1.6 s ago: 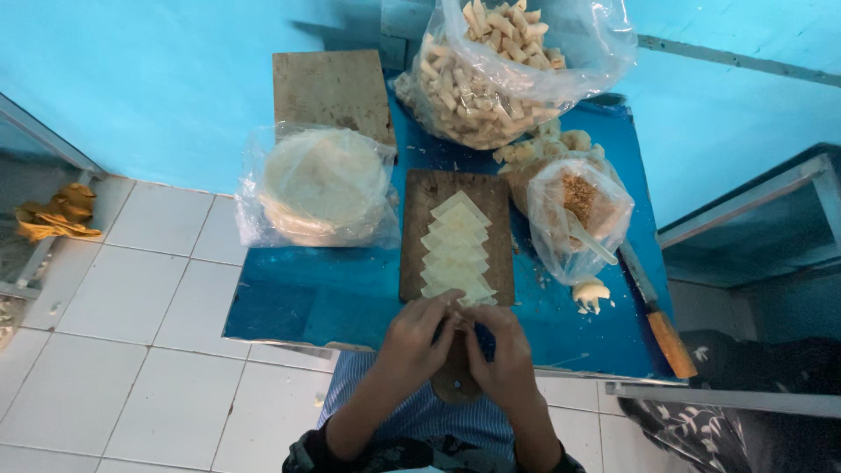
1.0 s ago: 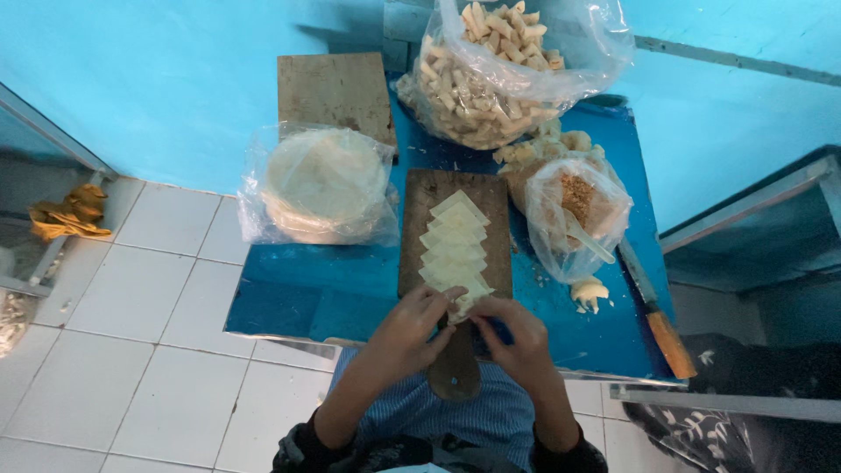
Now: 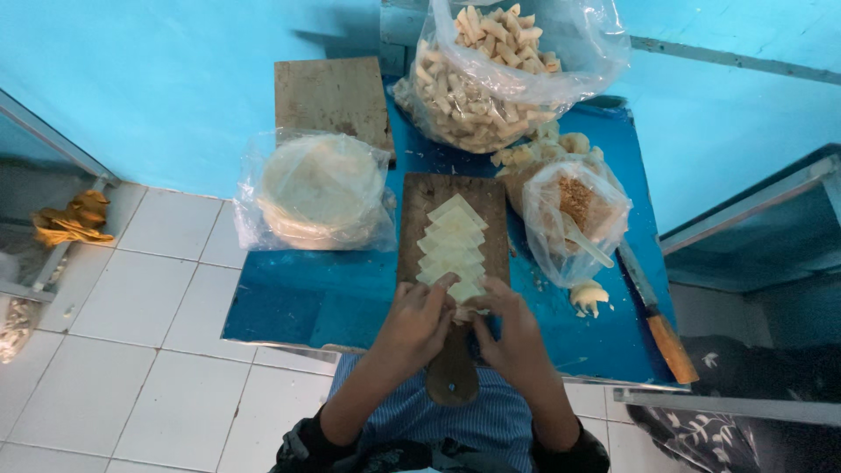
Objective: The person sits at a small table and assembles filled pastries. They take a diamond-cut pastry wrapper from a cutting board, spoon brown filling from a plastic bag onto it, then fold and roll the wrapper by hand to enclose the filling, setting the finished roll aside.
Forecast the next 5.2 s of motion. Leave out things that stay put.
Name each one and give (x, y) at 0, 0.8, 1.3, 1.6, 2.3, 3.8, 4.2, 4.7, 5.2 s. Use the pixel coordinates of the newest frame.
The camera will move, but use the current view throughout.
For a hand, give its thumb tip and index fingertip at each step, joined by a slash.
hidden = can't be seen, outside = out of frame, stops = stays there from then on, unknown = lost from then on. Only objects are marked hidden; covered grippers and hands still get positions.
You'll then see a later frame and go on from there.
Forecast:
white plastic spoon: (585, 242) (585, 242) (585, 242) (589, 248) (496, 296) (589, 241) stops
left hand: (449, 313)/(455, 276) (447, 327)/(451, 314) (442, 330)/(448, 317) (444, 330)/(451, 317) (445, 337)/(453, 320) (448, 332)/(453, 319) (449, 333)/(456, 315) (447, 332)/(454, 314) (447, 318)/(452, 309)
right hand: (473, 317)/(481, 294) (468, 322)/(477, 290) (502, 307)/(513, 290) (593, 257)/(618, 251) (530, 304)/(547, 299) (537, 286)/(557, 262) (476, 326)/(481, 309) (472, 328)/(477, 302) (472, 314)/(484, 269)

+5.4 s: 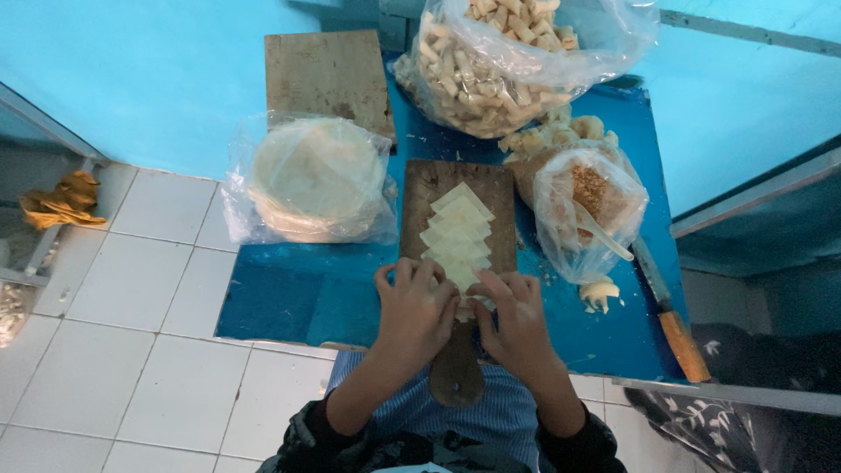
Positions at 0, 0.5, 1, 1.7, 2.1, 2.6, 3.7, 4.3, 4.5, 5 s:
white plastic spoon: (602, 234) (602, 234) (602, 234) (602, 234) (602, 234) (602, 234) (593, 224) (591, 217) (607, 217) (562, 259)
pale diamond-cut pastry wrapper: (464, 304) (462, 299) (461, 294) (457, 273) (475, 285) (482, 296) hidden hidden hidden hidden
left hand: (453, 301)/(452, 293) (452, 308)/(451, 298) (449, 299)/(449, 290) (446, 277)/(446, 248) (473, 298)/(462, 251) (477, 308)/(465, 252) (439, 289)/(420, 268) (434, 280)/(430, 271) stops
right hand: (475, 302)/(479, 269) (469, 302)/(472, 266) (472, 296)/(471, 263) (471, 280)/(473, 256) (487, 289)/(504, 238) (493, 299)/(501, 242) (587, 230)/(607, 211) (601, 217)/(627, 184) (627, 217)/(657, 189) (597, 265)/(624, 236)

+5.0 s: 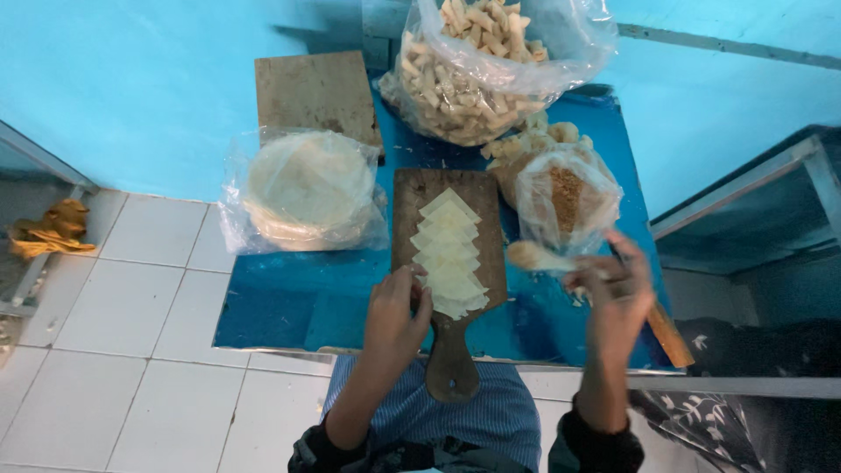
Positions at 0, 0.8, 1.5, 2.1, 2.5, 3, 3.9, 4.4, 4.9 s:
white plastic spoon: (549, 261) (483, 291) (475, 286) (585, 227) (579, 232) stops
left hand: (427, 292)/(423, 277) (427, 293)/(422, 277) (429, 294)/(423, 277) (432, 294)/(434, 285) (440, 305)/(441, 283) (447, 308)/(448, 283) (451, 309)/(453, 279) (447, 317)/(449, 270) (439, 299)/(446, 266)
right hand: (583, 265)/(606, 236) (514, 295)/(527, 269) (510, 294)/(521, 272) (606, 241)/(638, 215) (483, 313)/(509, 273) (480, 308)/(502, 268) (464, 316)/(487, 284) (463, 309)/(468, 273) (462, 298)/(467, 260)

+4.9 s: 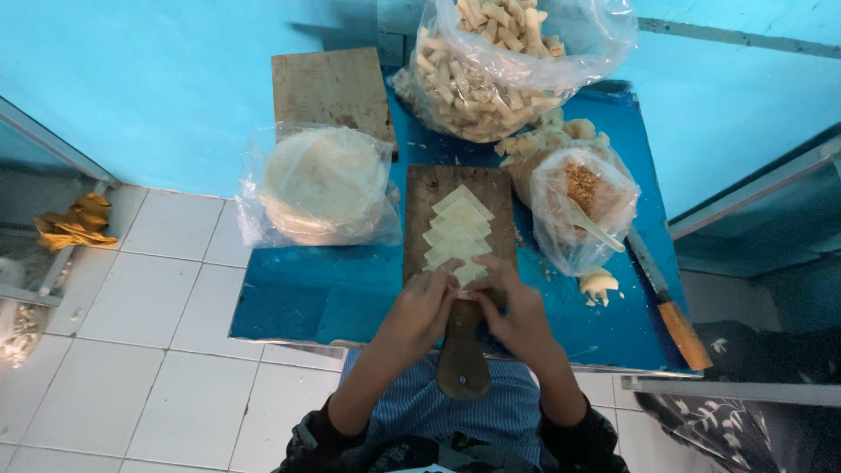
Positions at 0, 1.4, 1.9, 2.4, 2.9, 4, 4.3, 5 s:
pale diamond-cut pastry wrapper: (467, 284) (462, 281) (460, 280) (457, 272) (454, 257) (650, 256) (542, 13) hidden
left hand: (451, 296)/(459, 263) (451, 283)/(456, 253) (453, 287)/(453, 245) (451, 278)/(453, 246) (443, 264)/(437, 240) (460, 276)/(433, 234) (456, 275)/(432, 236) (445, 268)/(433, 241)
right hand: (474, 296)/(480, 258) (474, 289)/(472, 264) (468, 289)/(473, 268) (468, 280)/(467, 262) (473, 281)/(466, 247) (612, 260)/(709, 235) (620, 99)/(702, 35) (610, 218)/(620, 201)

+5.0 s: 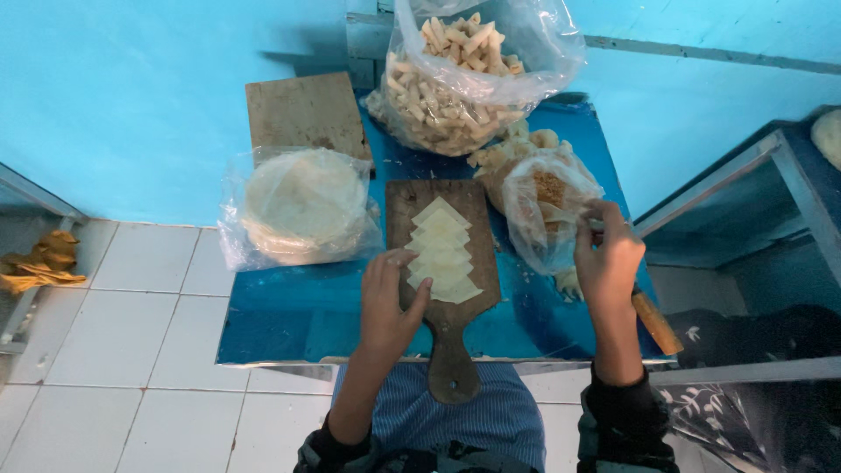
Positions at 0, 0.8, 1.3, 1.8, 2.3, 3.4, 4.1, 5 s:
white plastic spoon: (572, 219) (593, 221) (472, 280) (469, 286) (573, 229) (565, 232) stops
left hand: (427, 281)/(413, 255) (423, 293)/(409, 282) (421, 289)/(412, 272) (421, 288)/(413, 269) (431, 291)/(431, 274) (442, 298)/(441, 279) (436, 303)/(440, 263) (432, 278)/(446, 228)
right hand: (579, 222)/(586, 205) (636, 226)/(650, 214) (510, 283)/(518, 265) (509, 299)/(513, 290) (601, 251)/(619, 230) (457, 301)/(482, 265) (461, 312)/(459, 271) (456, 283)/(456, 241)

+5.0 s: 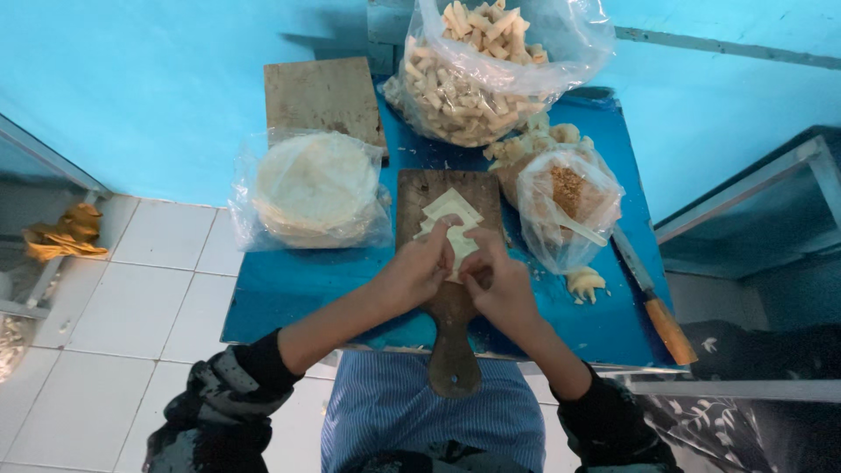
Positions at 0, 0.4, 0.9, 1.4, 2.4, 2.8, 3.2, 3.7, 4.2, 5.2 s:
left hand: (442, 270)/(458, 221) (446, 281)/(464, 232) (447, 279)/(461, 238) (444, 278)/(454, 235) (445, 274)/(451, 236) (444, 276)/(450, 239) (446, 277)/(451, 240) (454, 285)/(451, 270) (450, 285)/(449, 275) (449, 277)/(448, 266)
right hand: (466, 277)/(468, 235) (463, 286)/(457, 245) (467, 289)/(463, 259) (453, 293)/(463, 262) (447, 289)/(455, 255) (460, 291)/(464, 252) (469, 293)/(465, 250) (468, 287)/(470, 252) (469, 283)/(477, 240) (466, 287)/(465, 256)

